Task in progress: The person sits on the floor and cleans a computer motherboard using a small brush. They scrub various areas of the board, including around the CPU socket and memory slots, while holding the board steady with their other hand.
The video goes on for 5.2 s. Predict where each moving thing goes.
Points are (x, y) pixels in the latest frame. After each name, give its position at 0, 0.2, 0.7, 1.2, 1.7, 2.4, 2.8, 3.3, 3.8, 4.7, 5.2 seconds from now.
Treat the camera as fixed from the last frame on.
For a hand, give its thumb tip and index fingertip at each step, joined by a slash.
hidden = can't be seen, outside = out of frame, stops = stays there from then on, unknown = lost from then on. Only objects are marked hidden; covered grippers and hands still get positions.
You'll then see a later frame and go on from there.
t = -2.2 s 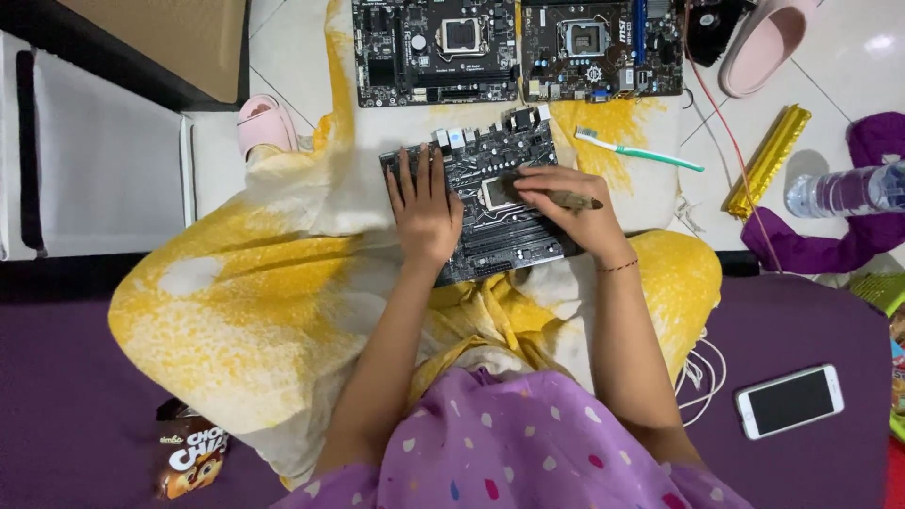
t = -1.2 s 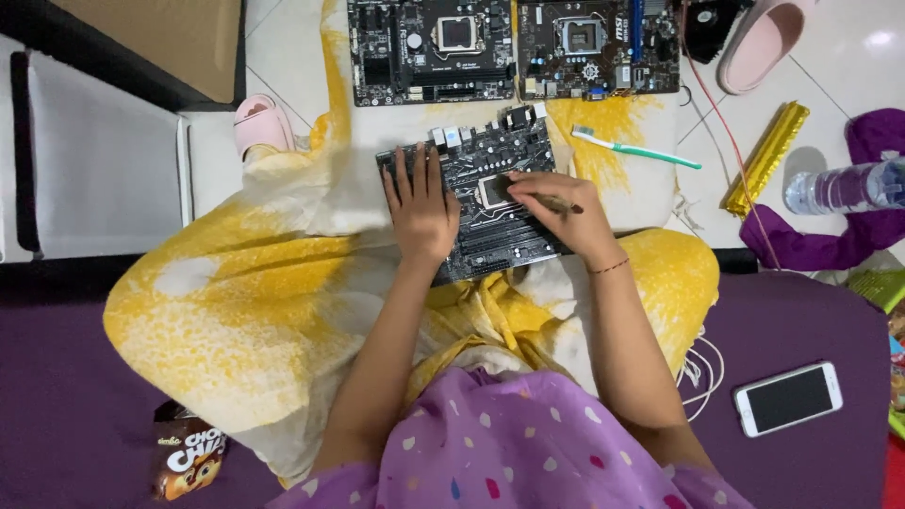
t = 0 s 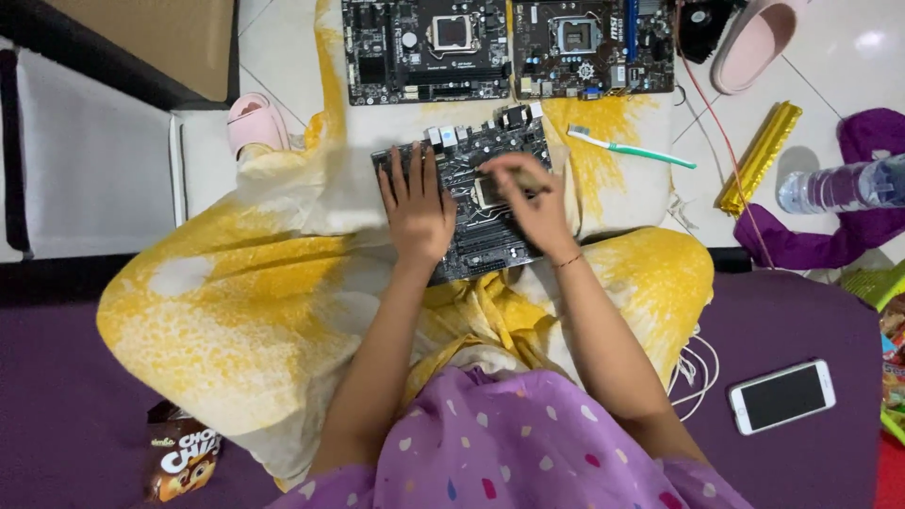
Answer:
small wooden-handled paintbrush: (520, 180) (554, 154) (488, 203) (499, 205) (509, 214) (547, 159) (584, 161) (555, 161) (526, 183) (540, 179) (557, 172)
left hand: (444, 187)/(430, 148) (443, 187)/(429, 148) (444, 187)/(431, 149) (445, 185)/(431, 148) (445, 186)/(431, 148) (444, 187)/(431, 149) (498, 237)/(482, 205) (506, 466)/(485, 452) (494, 460)/(475, 454) (477, 440)/(508, 426) (475, 441)/(501, 418)
right hand: (495, 173)/(485, 164) (540, 145)/(541, 134) (473, 199)/(464, 194) (485, 197)/(475, 192) (489, 212)/(475, 206) (523, 162)/(516, 156) (561, 154)/(562, 150) (532, 159)/(544, 184) (508, 183)/(525, 205) (517, 180)/(533, 206) (535, 162)/(537, 161)

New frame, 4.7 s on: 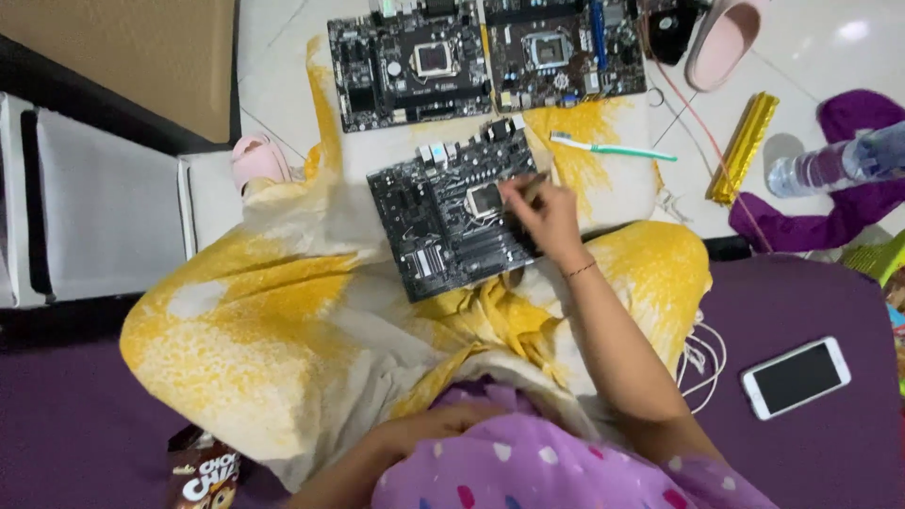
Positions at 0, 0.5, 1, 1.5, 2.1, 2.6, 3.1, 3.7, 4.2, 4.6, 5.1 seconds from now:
small wooden-handled paintbrush: (527, 187) (543, 179) (525, 198) (469, 209) (429, 174) (395, 155) (386, 149) (385, 150) (377, 155) (369, 148) (348, 150)
left hand: (489, 443)/(519, 429) (488, 445)/(511, 422) (464, 338)/(462, 313) (417, 305)/(429, 295) (411, 307)/(425, 301) (398, 308)/(413, 311) (386, 307)/(401, 300) (377, 307)/(398, 297) stops
right hand: (506, 190)/(524, 213) (522, 172)/(524, 171) (496, 193)/(496, 192) (439, 211)/(437, 211) (392, 177)/(397, 180) (388, 173)/(398, 177) (385, 165)/(386, 148) (374, 168)/(391, 173) (372, 173)/(378, 156) (364, 167)/(371, 147) (338, 167)/(349, 148)

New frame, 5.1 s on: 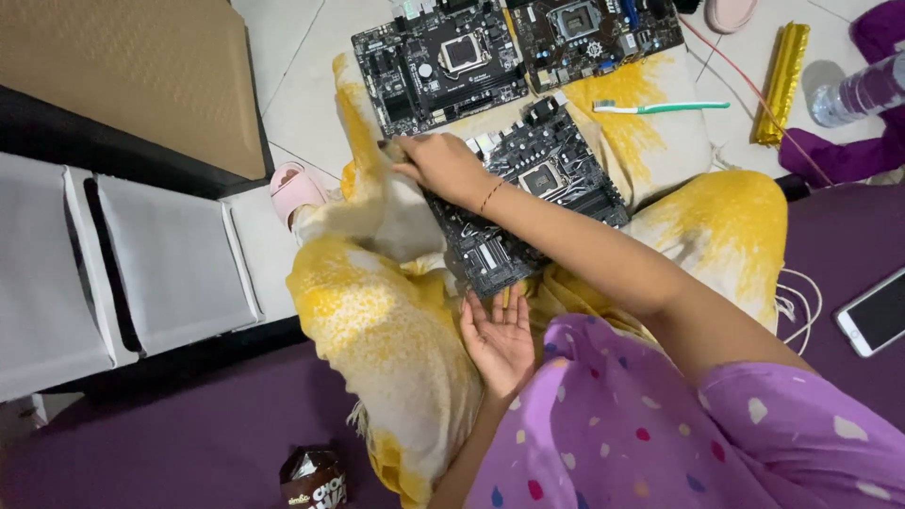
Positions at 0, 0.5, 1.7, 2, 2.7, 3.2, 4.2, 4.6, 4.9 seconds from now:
small wooden-handled paintbrush: (397, 153) (411, 163) (414, 153) (416, 144) (419, 173) (435, 187) (445, 196) (456, 152) (450, 207)
right hand: (391, 172)/(396, 152) (405, 183)/(419, 179) (402, 172)/(415, 162) (406, 162)/(415, 149) (415, 194)/(421, 183) (427, 195)/(435, 193) (438, 219)/(451, 209) (448, 163)/(456, 168) (454, 219)/(456, 215)

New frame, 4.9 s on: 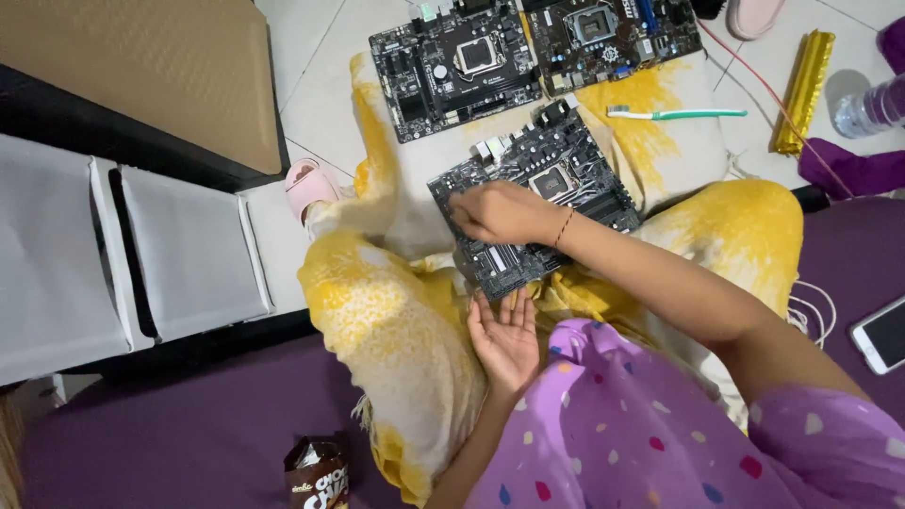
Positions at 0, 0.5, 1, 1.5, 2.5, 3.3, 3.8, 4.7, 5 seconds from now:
small wooden-handled paintbrush: (460, 211) (469, 188) (480, 204) (461, 223) (488, 212) (472, 251) (480, 292) (523, 269) (526, 270)
right hand: (464, 222)/(465, 218) (467, 196)/(466, 186) (480, 208)/(481, 203) (450, 238)/(460, 238) (484, 214)/(487, 214) (469, 260)/(466, 251) (479, 293)/(476, 283) (501, 280)/(509, 281) (508, 274)/(513, 271)

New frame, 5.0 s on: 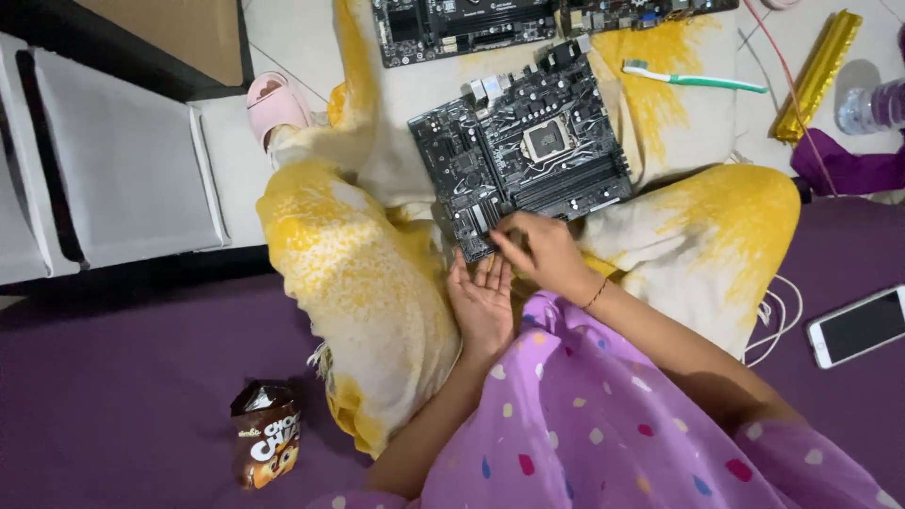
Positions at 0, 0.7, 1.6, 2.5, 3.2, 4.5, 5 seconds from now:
small wooden-handled paintbrush: (515, 238) (521, 237) (567, 233) (583, 206) (587, 202) (640, 183) (653, 181)
left hand: (450, 265)/(458, 247) (453, 261)/(458, 247) (473, 257)/(474, 250) (482, 245)/(476, 241) (483, 246)/(478, 238) (489, 238)/(493, 245) (488, 237)/(490, 243)
right hand: (495, 240)/(500, 237) (509, 239)/(509, 233) (549, 238)/(536, 233) (563, 210)/(562, 202) (577, 204)/(569, 200) (627, 180)/(620, 173) (635, 181)/(623, 174)

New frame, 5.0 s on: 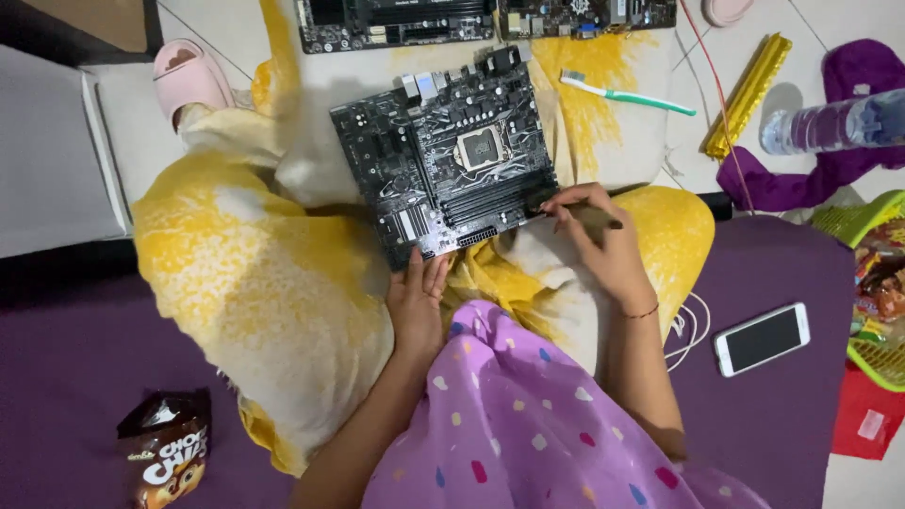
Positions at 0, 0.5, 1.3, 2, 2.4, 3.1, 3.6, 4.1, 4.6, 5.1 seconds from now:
small wooden-handled paintbrush: (580, 213) (577, 223) (544, 148) (494, 176) (534, 153) (613, 173) (612, 173) (609, 179) (606, 180) (572, 195)
right hand: (562, 212)/(551, 204) (560, 221)/(550, 211) (520, 156)/(520, 142) (477, 184)/(474, 181) (529, 175)/(533, 170) (592, 200)/(562, 177) (573, 201)/(565, 175) (581, 209)/(564, 188) (578, 208)/(569, 200) (562, 171)/(542, 182)

